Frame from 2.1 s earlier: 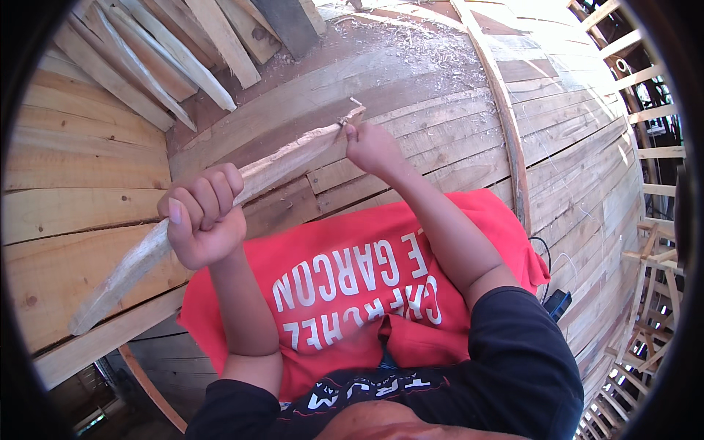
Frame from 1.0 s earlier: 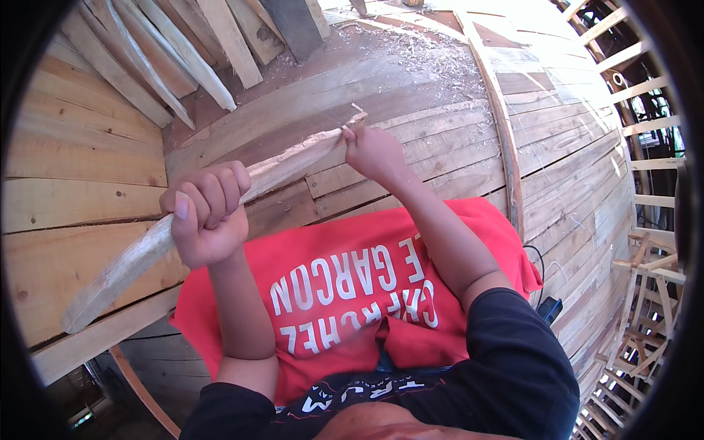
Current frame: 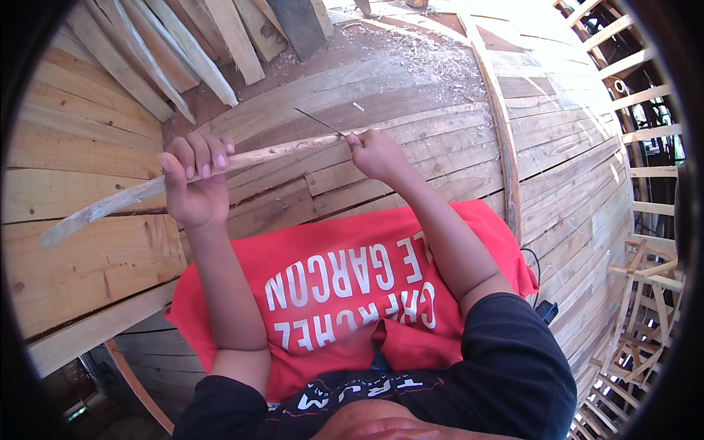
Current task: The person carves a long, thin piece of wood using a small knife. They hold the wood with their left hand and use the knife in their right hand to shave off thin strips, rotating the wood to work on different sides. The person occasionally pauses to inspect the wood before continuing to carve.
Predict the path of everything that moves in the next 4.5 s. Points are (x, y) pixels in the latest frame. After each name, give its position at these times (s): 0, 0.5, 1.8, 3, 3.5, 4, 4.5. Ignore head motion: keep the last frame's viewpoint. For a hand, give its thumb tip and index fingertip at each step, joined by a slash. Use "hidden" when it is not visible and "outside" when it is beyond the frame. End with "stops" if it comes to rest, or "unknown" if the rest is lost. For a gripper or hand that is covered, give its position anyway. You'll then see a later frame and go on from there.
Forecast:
long thin carved piece of wood: (238, 162) (256, 176) (260, 169) (256, 168) (253, 167) stops
small carving knife: (332, 130) (322, 154) (334, 136) (321, 138) (319, 137) (328, 128) (347, 123)
left hand: (175, 145)/(189, 183) (199, 182)/(206, 214) (202, 181)/(208, 209) (194, 168)/(205, 203) (186, 162)/(199, 197) stops
right hand: (351, 136)/(363, 156) (342, 148)/(354, 167) (344, 140)/(355, 157) (339, 139)/(350, 158) (336, 137)/(347, 159) (339, 131)/(353, 154) (353, 127)/(362, 153)

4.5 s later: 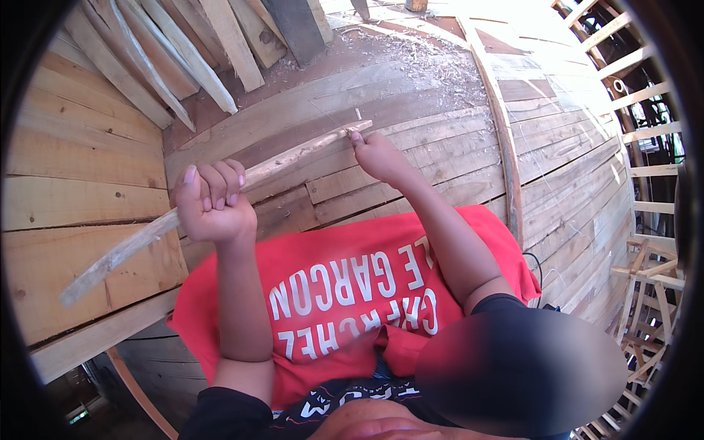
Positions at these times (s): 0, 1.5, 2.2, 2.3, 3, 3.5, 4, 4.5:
small carving knife: (347, 130) (331, 136) (329, 122) (332, 132) (327, 140) (334, 137) (330, 141) (322, 146)
right hand: (353, 134)/(362, 160) (343, 142)/(351, 161) (340, 141)/(348, 170) (341, 145)/(349, 171) (336, 147)/(346, 171) (341, 147)/(349, 173) (336, 153)/(344, 170) (338, 148)/(344, 166)

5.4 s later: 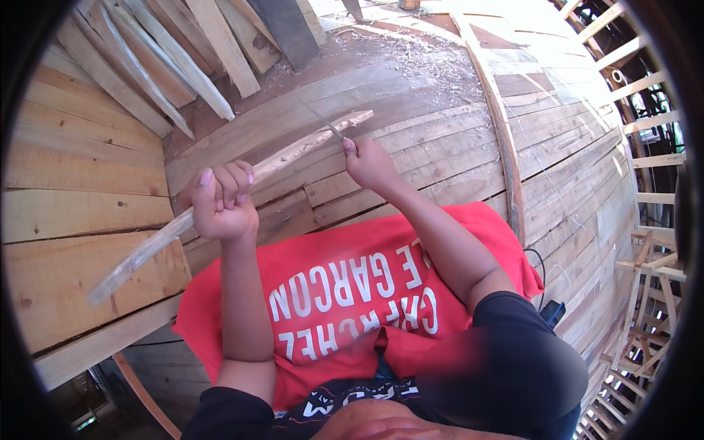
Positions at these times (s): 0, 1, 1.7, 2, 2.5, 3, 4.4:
long thin carved piece of wood: (262, 170) (287, 169) (274, 164) (277, 165) (269, 164) (279, 164) (235, 196)
left hand: (206, 176)/(214, 207) (250, 186)/(250, 214) (237, 179)/(240, 208) (244, 180)/(246, 209) (229, 176)/(230, 205) (248, 183)/(245, 210) (181, 175)/(193, 214)
right hand: (343, 139)/(351, 165) (354, 138)/(362, 159) (342, 132)/(351, 156) (339, 138)/(353, 159) (347, 139)/(355, 163) (342, 137)/(354, 159) (329, 156)/(343, 157)

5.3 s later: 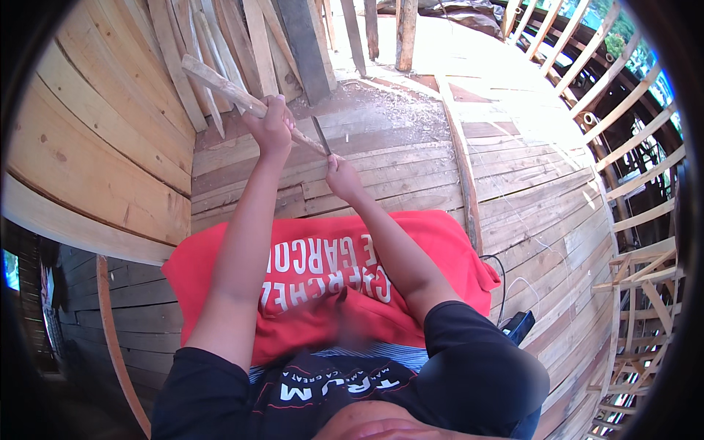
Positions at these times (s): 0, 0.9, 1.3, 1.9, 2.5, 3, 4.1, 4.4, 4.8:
long thin carved piece of wood: (280, 123) (283, 111) (284, 110) (299, 108) (296, 113) (293, 104) (293, 110) (295, 113) (305, 114)
small carving knife: (327, 147) (321, 134) (335, 125) (334, 133) (334, 149) (336, 127) (332, 133) (329, 141) (336, 130)
left hand: (280, 96)/(277, 118) (271, 70)/(268, 84) (279, 70)/(276, 85) (292, 65)/(291, 78) (292, 68)/(289, 83) (292, 72)/(296, 82) (288, 69)/(287, 82) (292, 70)/(293, 83) (305, 73)/(307, 85)
right hand: (329, 157)/(330, 167) (327, 144)/(330, 153) (333, 143)/(336, 142) (334, 150)/(338, 162) (330, 160)/(334, 170) (334, 142)/(337, 147) (332, 146)/(337, 150) (331, 145)/(335, 151) (334, 149)/(338, 158)

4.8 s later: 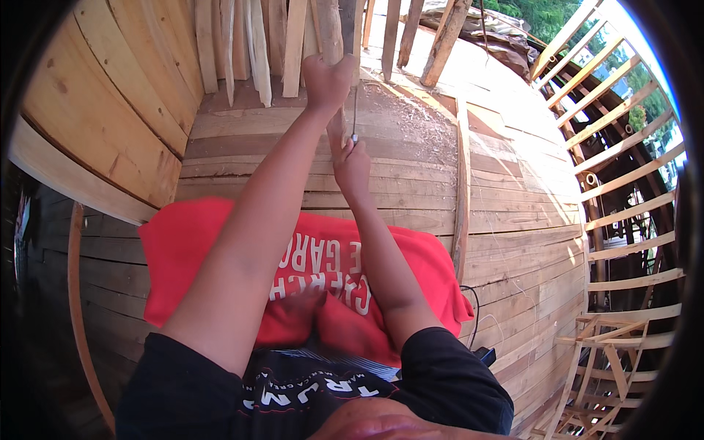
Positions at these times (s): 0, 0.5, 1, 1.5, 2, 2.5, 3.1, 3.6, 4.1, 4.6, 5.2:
long thin carved piece of wood: (334, 104) (337, 105) (338, 105) (329, 107) (327, 102) (326, 94) (309, 86) (314, 86) (340, 83) (369, 87) (366, 97)
small carving knife: (355, 128) (349, 147) (351, 151) (351, 153) (368, 150) (352, 152) (350, 150) (355, 143) (363, 137) stops
left hand: (347, 63)/(345, 75) (351, 61)/(349, 73) (348, 58)/(344, 73) (337, 59)/(332, 73) (333, 56)/(327, 68) (333, 46)/(320, 60) (303, 40)/(299, 52) (303, 37)/(304, 46) (344, 36)/(340, 48) (385, 41)/(375, 54) (380, 55)/(372, 69)
right hand: (348, 146)/(349, 156) (348, 151)/(349, 164) (351, 154)/(354, 165) (350, 161)/(355, 167) (366, 156)/(366, 163) (353, 157)/(348, 170) (349, 158)/(341, 169) (341, 148)/(341, 165) (345, 143)/(350, 145) (351, 145)/(352, 149) (350, 149)/(352, 153)

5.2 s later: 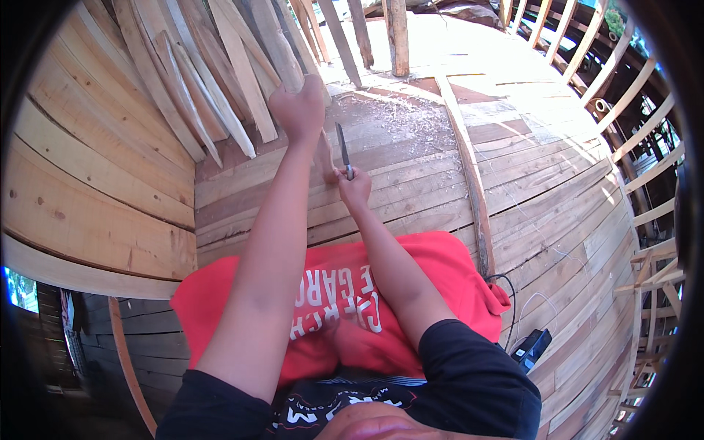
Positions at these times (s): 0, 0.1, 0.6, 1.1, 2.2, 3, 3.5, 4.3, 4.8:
long thin carved piece of wood: (312, 125) (310, 128) (277, 153) (268, 191) (284, 171) (236, 187) (246, 184) (240, 174) (257, 181)
small carving knife: (345, 158) (348, 157) (405, 147) (392, 154) (356, 183) (338, 174) (329, 171) (329, 186) (332, 189)
left hand: (308, 79)/(306, 95) (307, 83)/(307, 100) (260, 118)/(264, 131) (251, 166)/(251, 188) (283, 136)/(279, 156) (205, 170)/(211, 182) (225, 187)/(229, 190) (216, 173)/(213, 182) (230, 190)/(231, 205)
right hand: (337, 172)/(340, 175) (340, 172)/(344, 175) (386, 160)/(391, 166) (379, 166)/(380, 166) (358, 196)/(362, 197) (337, 189)/(347, 193) (331, 184)/(336, 186) (329, 191)/(338, 206) (333, 191)/(346, 206)

